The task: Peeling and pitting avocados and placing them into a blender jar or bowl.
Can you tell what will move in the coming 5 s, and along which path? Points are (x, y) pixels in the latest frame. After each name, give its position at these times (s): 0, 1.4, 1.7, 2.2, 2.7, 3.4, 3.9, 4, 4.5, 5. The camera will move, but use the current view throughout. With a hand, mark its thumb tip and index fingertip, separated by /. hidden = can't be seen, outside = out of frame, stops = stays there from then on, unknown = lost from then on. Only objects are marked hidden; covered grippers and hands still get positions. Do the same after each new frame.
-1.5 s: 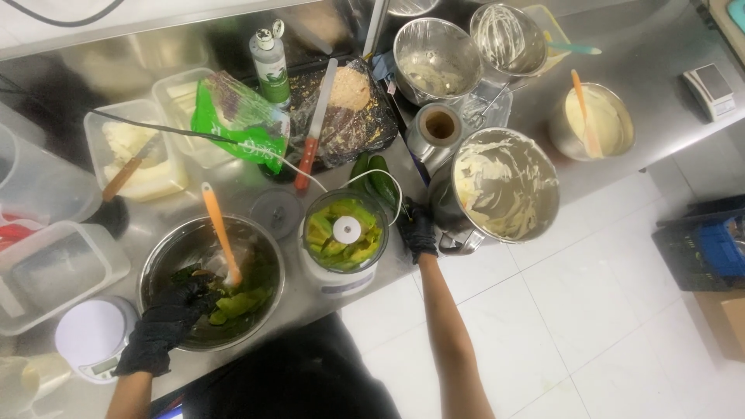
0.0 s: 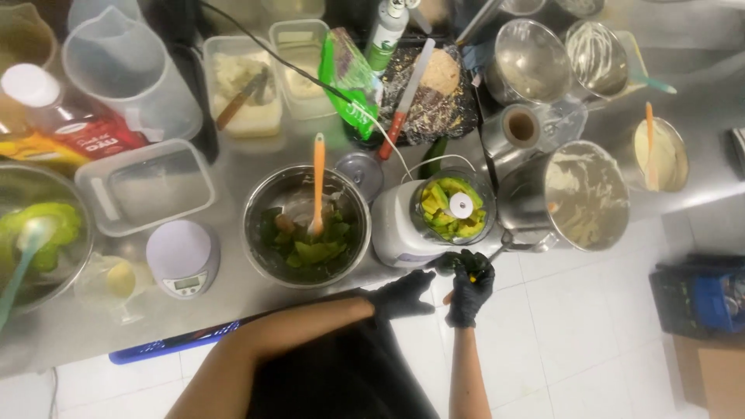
long green avocado: (456, 264) (324, 233) (330, 205) (333, 224) (341, 220) (335, 219) (343, 222) (344, 220) (321, 200) (324, 203)
yellow-handled knife: (487, 263) (369, 267) (355, 271) (356, 281) (364, 234) (364, 229) (363, 237) (363, 240) (345, 264) (342, 263)
left hand: (432, 312)/(433, 280) (317, 223)/(335, 206) (328, 210)/(332, 189) (325, 210)/(332, 195) (320, 222)/(338, 203) (329, 222)/(339, 208) (305, 211)/(346, 208) (334, 228)/(340, 207) (316, 191)/(332, 184) (300, 164)/(330, 165)
right hand: (457, 264)/(473, 256) (377, 265)/(362, 259) (360, 263)/(349, 248) (359, 275)/(353, 256) (367, 231)/(369, 204) (369, 218)/(363, 194) (365, 226)/(360, 201) (365, 230)/(360, 212) (346, 253)/(345, 231) (347, 273)/(349, 248)

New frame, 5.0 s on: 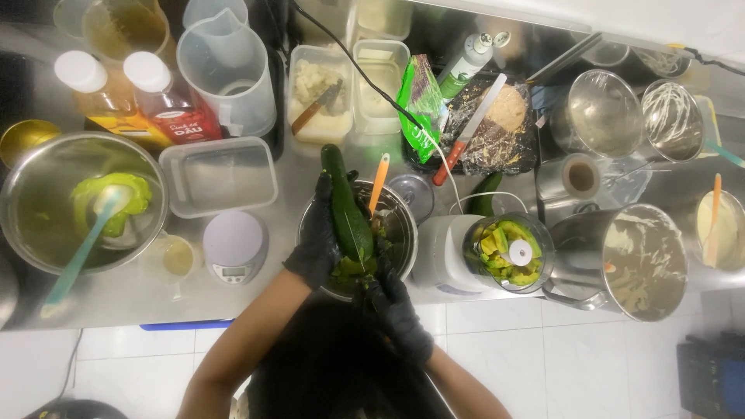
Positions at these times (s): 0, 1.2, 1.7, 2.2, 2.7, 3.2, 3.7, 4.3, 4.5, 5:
long green avocado: (348, 212) (358, 251) (385, 236) (363, 219) (353, 218) (346, 199) (366, 235) (364, 241) (377, 242) (395, 241)
yellow-handled knife: (364, 274) (358, 300) (411, 253) (385, 252) (383, 275) (381, 291) (397, 226) (387, 217) (394, 212) hidden
left hand: (325, 173)/(356, 173) (363, 232)/(390, 227) (354, 223)/(379, 217) (360, 213)/(365, 200) (364, 217)/(365, 196) (365, 219)/(363, 177) (364, 213)/(378, 207) (366, 226)/(372, 215) (359, 220)/(365, 208) (327, 209)/(345, 199)
right hand: (369, 284)/(372, 257) (383, 313)/(372, 274) (419, 265)/(412, 230) (391, 246)/(380, 247) (387, 270)/(380, 249) (390, 313)/(389, 279) (385, 233)/(390, 206) (372, 239)/(379, 200) (380, 236)/(387, 198) (413, 228)/(401, 217)

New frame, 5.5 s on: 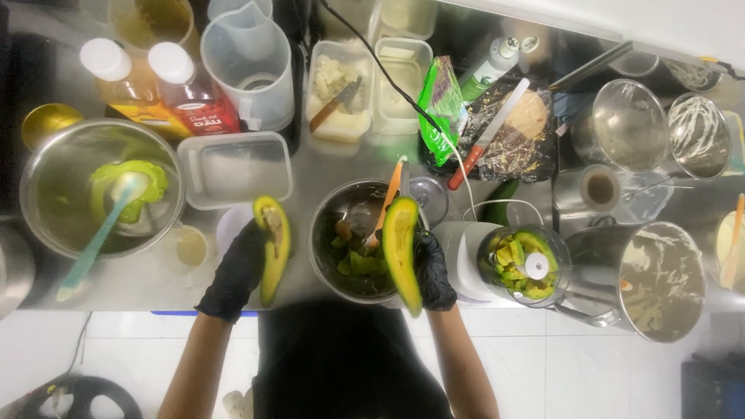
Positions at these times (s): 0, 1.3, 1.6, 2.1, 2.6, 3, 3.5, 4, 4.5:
long green avocado: (400, 250) (362, 242) (370, 239) (379, 237) (370, 238) (375, 236) (372, 236) (373, 231) (369, 238)
avocado half with pit: (275, 247) (289, 241) stops
yellow-handled knife: hidden (389, 225) (405, 224) (410, 219) (409, 222) (408, 221) (411, 214) (400, 223) (412, 216)
left hand: (263, 223)/(278, 221) (362, 230)/(367, 217) (369, 227)/(370, 211) (375, 232)/(376, 214) (372, 219)/(378, 209) (374, 226)/(373, 210) (373, 222)/(379, 211) (370, 208)/(375, 193) (364, 200)/(383, 199)
right hand: (420, 231)/(400, 212) (383, 239)/(382, 234) (390, 236)/(395, 208) (397, 233)/(398, 221) (395, 235)/(397, 214) (394, 235)/(398, 221) (392, 227)/(398, 208) (383, 237)/(396, 203) (390, 229)/(394, 215)

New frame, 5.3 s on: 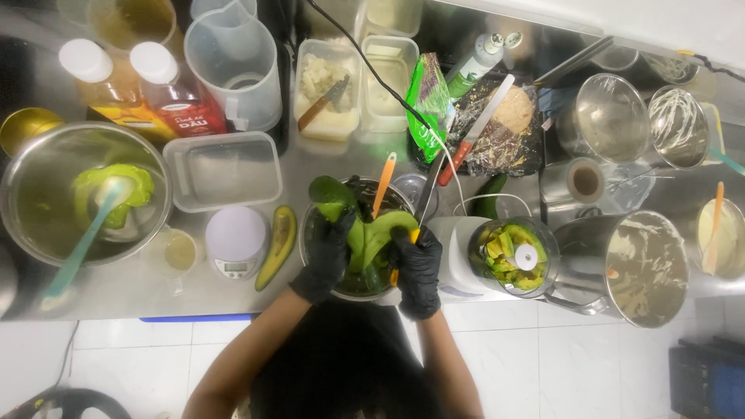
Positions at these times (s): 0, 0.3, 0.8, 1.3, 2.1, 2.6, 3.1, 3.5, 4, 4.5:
long green avocado: (343, 221) (329, 207) (261, 181) (328, 201) (346, 211) (341, 210) (343, 215) (348, 226) (344, 233) (348, 263)
yellow-handled knife: (418, 223) (430, 237) (445, 251) (391, 255) (382, 254) (381, 254) (386, 247) (395, 249) (417, 246) (446, 242)
left hand: (355, 213)/(358, 193) (335, 201)/(330, 164) (245, 166)/(239, 126) (328, 184)/(328, 150) (343, 184)/(365, 167) (339, 189)/(356, 172) (335, 186)/(362, 167) (334, 183)/(382, 177) (345, 198)/(375, 195) (353, 252)/(370, 251)
right hand: (395, 235)/(395, 227) (407, 236)/(407, 237) (425, 255)/(421, 250) (372, 270)/(376, 247) (365, 272)/(366, 248) (373, 279)/(371, 251) (370, 258)/(371, 243) (381, 263)/(383, 246) (405, 264)/(407, 251) (446, 266)/(426, 249)

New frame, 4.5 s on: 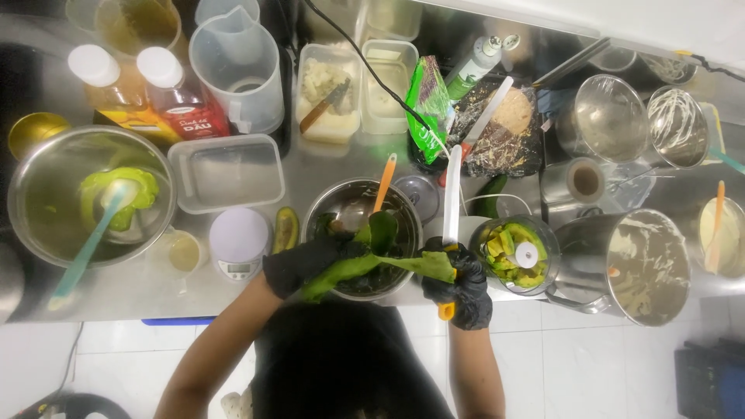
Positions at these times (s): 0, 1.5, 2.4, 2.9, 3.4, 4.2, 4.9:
long green avocado: (352, 261) (345, 277) (339, 280) (345, 287) (350, 269) (344, 282) (343, 284)
yellow-handled knife: (449, 239) (447, 237) (385, 237) (383, 235) (401, 227) (404, 240) (403, 243)
left hand: (357, 249)/(374, 248) (377, 273)/(399, 238) (373, 263)/(375, 232) (371, 253)/(370, 231) (371, 255)/(373, 219) (371, 256)/(384, 234) (374, 261)/(388, 247)
right hand: (449, 262)/(430, 246) (426, 253)/(427, 241) (377, 256)/(384, 231) (375, 250)/(381, 228) (384, 237)/(388, 218) (391, 260)/(392, 234) (390, 260)/(393, 242)

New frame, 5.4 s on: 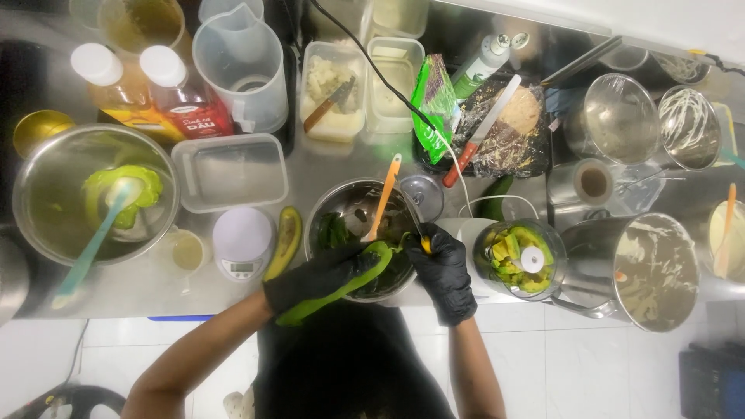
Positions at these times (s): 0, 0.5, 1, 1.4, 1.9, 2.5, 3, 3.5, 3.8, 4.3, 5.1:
long green avocado: (341, 289) (338, 283) (339, 218) (316, 207) (331, 217) (224, 181) (238, 172) (229, 184) stops
avocado half with pit: (286, 242) (286, 242) (286, 242) (286, 242) (286, 242) (286, 242) (286, 242) (286, 242) (286, 242) (271, 239) (367, 248)
yellow-handled knife: (421, 234) (425, 235) (391, 265) (411, 266) (390, 257) (388, 256) (383, 255) (386, 255) (381, 258) (383, 261) (394, 225)
left hand: (370, 263)/(386, 253) (363, 245)/(379, 249) (304, 169)/(325, 147) (275, 163)/(315, 147) (310, 184)/(323, 177) (193, 165)/(197, 162) (230, 177)/(224, 169) (250, 199)/(245, 183) (293, 241)/(276, 215) (292, 245)/(271, 224) (358, 228)/(362, 206)
right hand: (406, 243)/(411, 231) (414, 243)/(416, 224) (367, 283)/(371, 262) (389, 276)/(397, 257) (377, 272)/(380, 253) (382, 273)/(381, 262) (377, 273)/(376, 259) (381, 274)/(380, 262) (376, 276)/(375, 263) (378, 279)/(378, 268) (380, 230)/(388, 202)

